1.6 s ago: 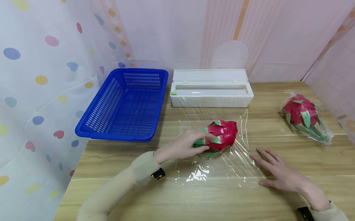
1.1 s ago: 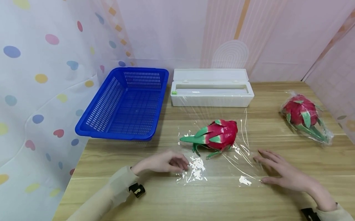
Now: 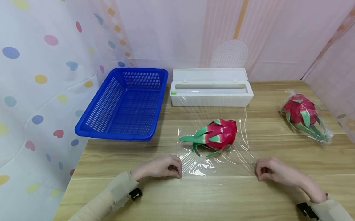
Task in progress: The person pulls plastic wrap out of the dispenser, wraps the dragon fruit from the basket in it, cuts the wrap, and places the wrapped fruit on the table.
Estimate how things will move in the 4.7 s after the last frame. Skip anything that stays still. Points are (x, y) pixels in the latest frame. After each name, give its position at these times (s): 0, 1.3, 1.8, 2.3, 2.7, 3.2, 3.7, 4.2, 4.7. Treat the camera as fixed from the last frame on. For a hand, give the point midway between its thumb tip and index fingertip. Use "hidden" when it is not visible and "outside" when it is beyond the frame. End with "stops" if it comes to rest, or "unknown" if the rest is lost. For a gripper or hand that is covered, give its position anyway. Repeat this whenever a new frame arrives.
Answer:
clear plastic wrap sheet: (215, 146) (214, 131) (213, 130) (212, 130) (213, 129) (213, 130) (213, 128) (213, 127) (213, 125)
left hand: (172, 176) (172, 137) (176, 132) (178, 132) (183, 135) (184, 140) (185, 137) (185, 136) (183, 134)
right hand: (248, 177) (240, 132) (231, 128) (227, 123) (218, 134) (217, 139) (219, 135) (218, 133) (215, 127)

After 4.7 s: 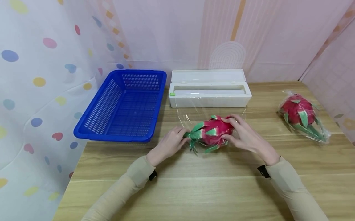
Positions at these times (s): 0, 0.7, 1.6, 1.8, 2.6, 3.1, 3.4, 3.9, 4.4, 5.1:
red dragon fruit with green leaves: (214, 132) (210, 129) (211, 125) (210, 123) (210, 117) (209, 114) stops
clear plastic wrap sheet: (212, 126) (210, 124) (211, 120) (210, 119) (210, 113) stops
left hand: (181, 135) (179, 133) (198, 131) (197, 129) (196, 114) (193, 108) (191, 106) (190, 109) (188, 107) (168, 94)
right hand: (213, 128) (208, 120) (210, 115) (213, 114) (208, 114) (208, 108) (206, 106) (207, 106) (208, 104) (200, 95)

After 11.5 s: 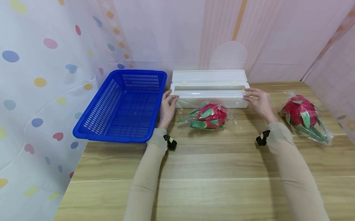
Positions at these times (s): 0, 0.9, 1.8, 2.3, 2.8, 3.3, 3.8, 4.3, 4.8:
red dragon fruit with green leaves: (210, 116) (209, 126) (209, 123) stops
clear plastic wrap sheet: (210, 112) (210, 120) (210, 122) stops
left hand: (170, 97) (170, 101) (170, 115) (176, 129) (178, 133) (177, 128) (174, 124) (174, 123) (175, 126)
right hand: (235, 97) (240, 100) (242, 119) (233, 131) (218, 132) (219, 126) (223, 125) (226, 123) (224, 120)

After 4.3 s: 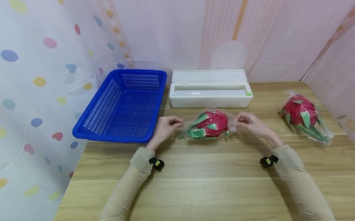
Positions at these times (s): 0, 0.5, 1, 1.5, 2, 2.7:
left hand: (175, 123) (176, 126) (180, 126) (182, 127) (181, 131) (178, 126)
right hand: (226, 123) (224, 120) (220, 118) (219, 122) (220, 123) (223, 123)

